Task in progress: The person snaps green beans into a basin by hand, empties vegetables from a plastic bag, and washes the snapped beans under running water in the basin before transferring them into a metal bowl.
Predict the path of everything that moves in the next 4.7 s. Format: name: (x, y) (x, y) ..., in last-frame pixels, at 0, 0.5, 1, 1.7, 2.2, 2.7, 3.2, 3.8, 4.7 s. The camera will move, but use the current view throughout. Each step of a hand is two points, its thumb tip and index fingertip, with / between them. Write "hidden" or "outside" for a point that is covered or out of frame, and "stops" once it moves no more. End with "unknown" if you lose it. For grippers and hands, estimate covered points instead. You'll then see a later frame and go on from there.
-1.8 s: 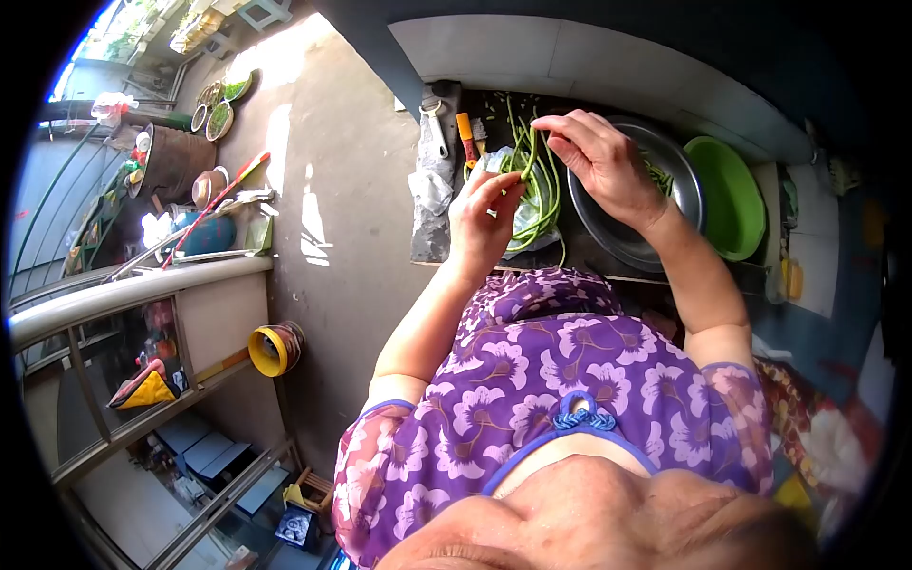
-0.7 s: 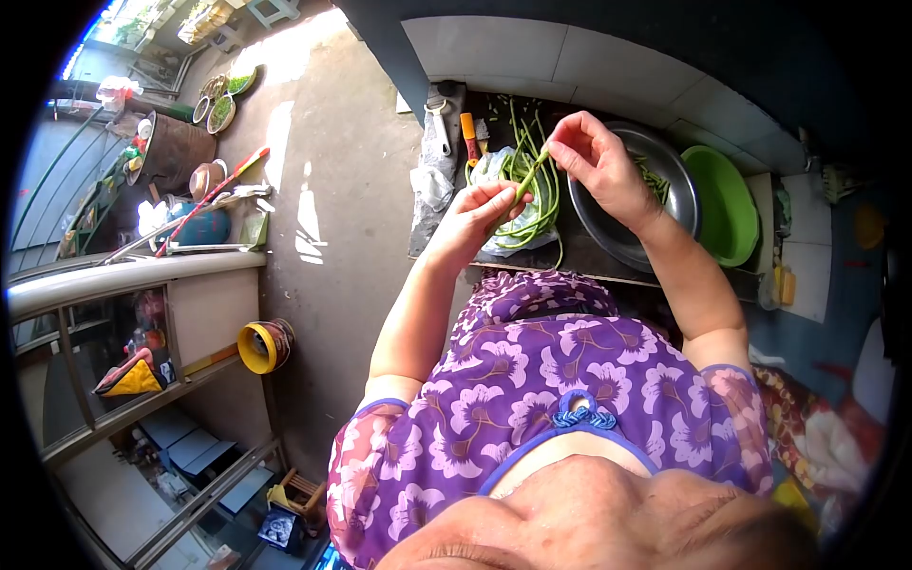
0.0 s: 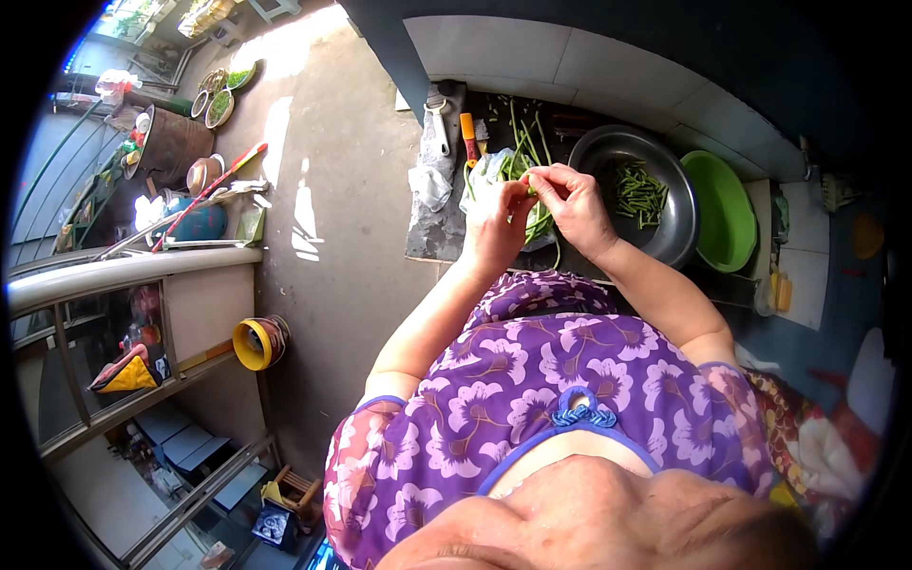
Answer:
long green bean: (526, 182) (520, 177) (539, 174) (511, 160) (497, 154) (480, 150) (504, 166) (525, 178) (533, 184)
left hand: (530, 199)/(523, 190) (520, 185)/(513, 174) (487, 126)/(512, 125) (501, 145)/(514, 138) (490, 136)/(509, 131) (496, 150)/(510, 149) (494, 149)/(508, 149) (510, 159)/(520, 155) (522, 161)/(534, 157)
right hand: (533, 180)/(525, 178) (531, 181)/(531, 212) (543, 164)/(522, 188) (547, 183)/(540, 195) (564, 166)/(558, 174) (539, 180)/(533, 184) (533, 190)/(535, 204) (542, 194)/(540, 206) (555, 187)/(553, 190)

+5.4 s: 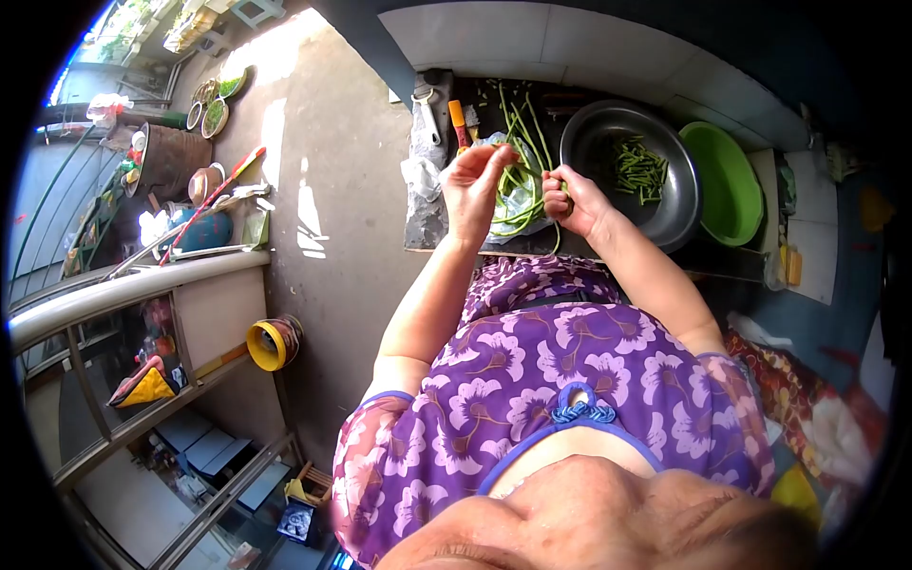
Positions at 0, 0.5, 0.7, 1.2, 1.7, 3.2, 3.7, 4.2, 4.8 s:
long green bean: (510, 164) (540, 184) (556, 199) hidden hidden hidden hidden hidden hidden
long green bean: hidden hidden hidden (493, 161) (528, 129) (505, 183) (513, 159) (496, 153) (500, 169)
left hand: (506, 151)/(507, 151) (527, 178)/(528, 183) (556, 193)/(550, 195) (496, 180)/(483, 175) (515, 192)/(509, 170) (499, 154)/(526, 163) (501, 138)/(524, 135) (444, 129)/(467, 127) (462, 127)/(482, 122)
right hand: (551, 169)/(546, 173) (542, 190)/(531, 196) (552, 187)/(550, 198) (641, 202)/(638, 198) (546, 143)/(532, 145) (528, 239)/(541, 224) (560, 111)/(558, 102) (547, 166)/(548, 179) (527, 189)/(525, 203)

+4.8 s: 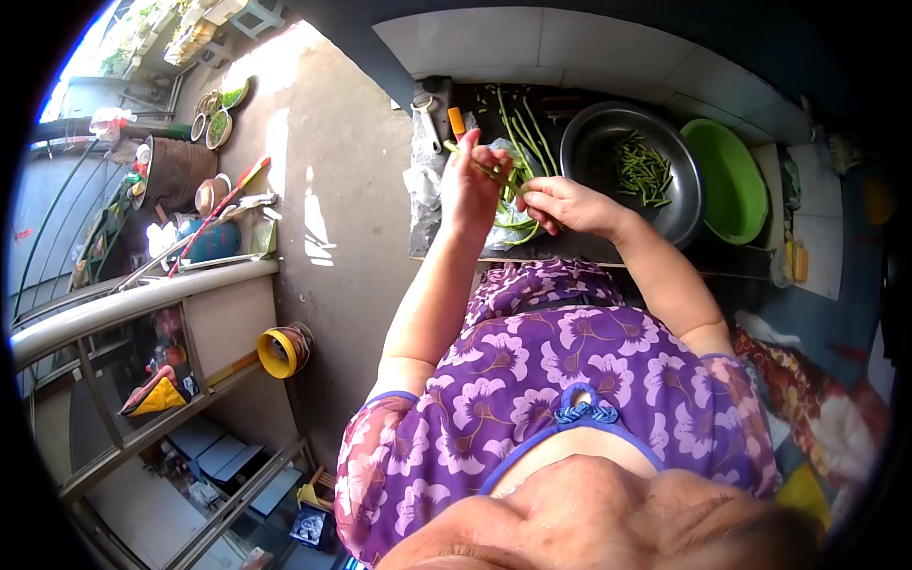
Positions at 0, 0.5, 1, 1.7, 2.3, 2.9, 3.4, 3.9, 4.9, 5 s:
long green bean: (499, 177) (487, 156) (493, 153) (502, 159) (503, 162) (519, 183) (511, 184) (549, 202) hidden hidden
left hand: (459, 137)/(479, 131) (493, 149)/(511, 143) (512, 164)/(525, 156) (506, 161)/(524, 157) (506, 158)/(515, 151) (499, 163)/(505, 160) (495, 165)/(503, 166) (540, 194)/(537, 191) (524, 145)/(518, 138) (531, 160)/(527, 144)
right hand: (525, 196)/(524, 209) (522, 185)/(516, 200) (524, 173)/(520, 182) (521, 187)/(515, 198) (527, 179)/(516, 187) (531, 179)/(525, 189) (551, 173)/(545, 179) (547, 195)/(542, 202) (569, 154)/(551, 157) (581, 113)/(549, 119)

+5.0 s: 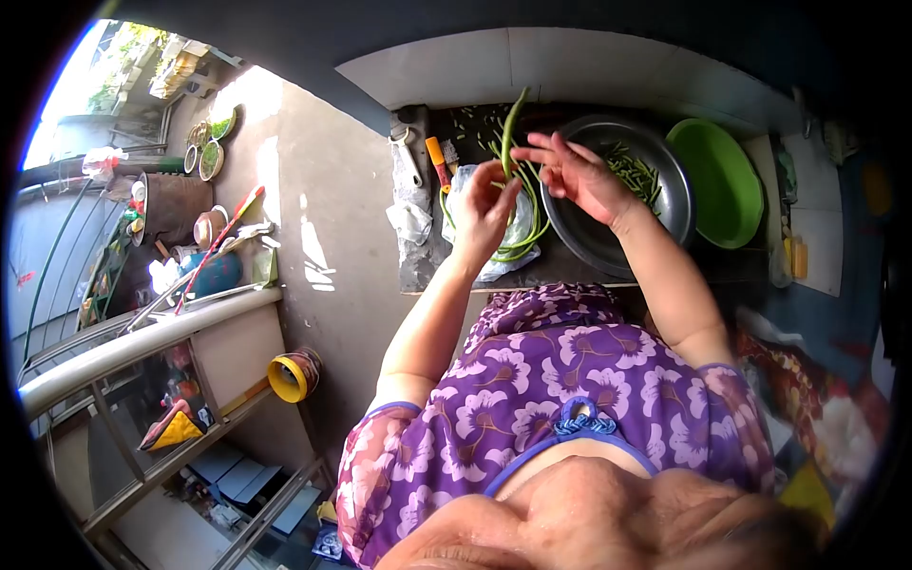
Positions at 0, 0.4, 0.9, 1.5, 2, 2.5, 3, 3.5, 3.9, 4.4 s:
long green bean: (507, 140) (539, 134) (543, 179) (535, 180) (519, 212) (484, 172) (488, 173) (538, 168) (528, 163) (531, 204)
left hand: (517, 183)/(512, 167) (479, 206)/(475, 191) (508, 161)/(520, 169) (522, 156)/(525, 168) (512, 186)/(518, 193) (487, 175)/(500, 170) (490, 173)/(509, 170) (536, 206)/(541, 210) (535, 229)/(533, 223) (483, 163)/(515, 173)
right hand: (562, 133)/(531, 140) (568, 106)/(549, 107) (548, 189)/(556, 175) (568, 235)/(574, 230) (542, 198)/(552, 206) (530, 198)/(515, 222) (557, 176)/(549, 185) (543, 174)/(533, 184) (535, 190)/(531, 189) (540, 202)/(526, 217)

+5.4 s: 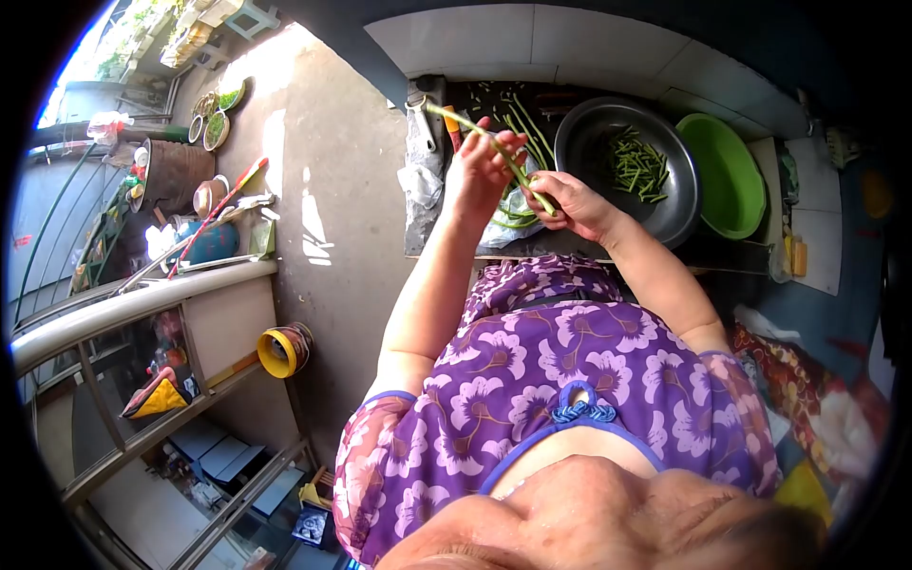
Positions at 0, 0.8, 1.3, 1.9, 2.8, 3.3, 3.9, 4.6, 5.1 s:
long green bean: (499, 147) (488, 145) (490, 145) (477, 141) (512, 153) (517, 149) (520, 185) (546, 191) (620, 175)
left hand: (484, 133)/(488, 120) (495, 154)/(505, 146) (496, 157)/(512, 154) (492, 155)/(503, 153) (518, 164)/(527, 151) (516, 161)/(529, 153) (505, 158)/(511, 159) (530, 179)/(522, 183) (516, 171)/(515, 165)
right hand: (534, 184)/(535, 197) (532, 188)/(522, 197) (532, 170)/(523, 183) (535, 163)/(528, 171) (530, 176)/(529, 187) (543, 162)/(535, 168) (535, 199)/(528, 205) (540, 188)/(535, 198) (624, 152)/(615, 156)

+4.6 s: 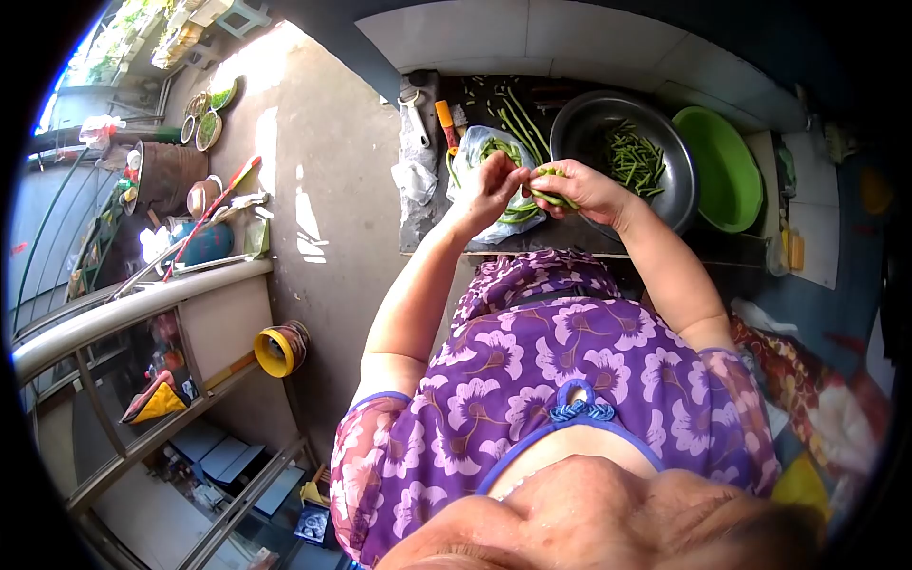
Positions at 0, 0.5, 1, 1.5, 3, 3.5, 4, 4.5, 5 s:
long green bean: (542, 185) (616, 169) hidden hidden hidden hidden hidden hidden hidden
long green bean: hidden hidden (489, 181) (499, 120) (532, 159) (450, 165) (492, 171) (465, 166) (433, 157)
left hand: (525, 173)/(517, 178) (510, 165)/(510, 159) (509, 201)/(504, 198) (479, 188)/(479, 176) (516, 193)/(516, 176) (452, 173)/(445, 152) (459, 130)/(468, 115) (408, 134)/(422, 114) (438, 147)/(453, 134)
right hand: (535, 182)/(530, 193) (620, 145)/(610, 149) (575, 187)/(565, 188) (504, 155)/(497, 155) (596, 94)/(612, 152) (510, 152)/(481, 197) (497, 179)/(488, 190) (532, 194)/(531, 213) (548, 156)/(539, 161)

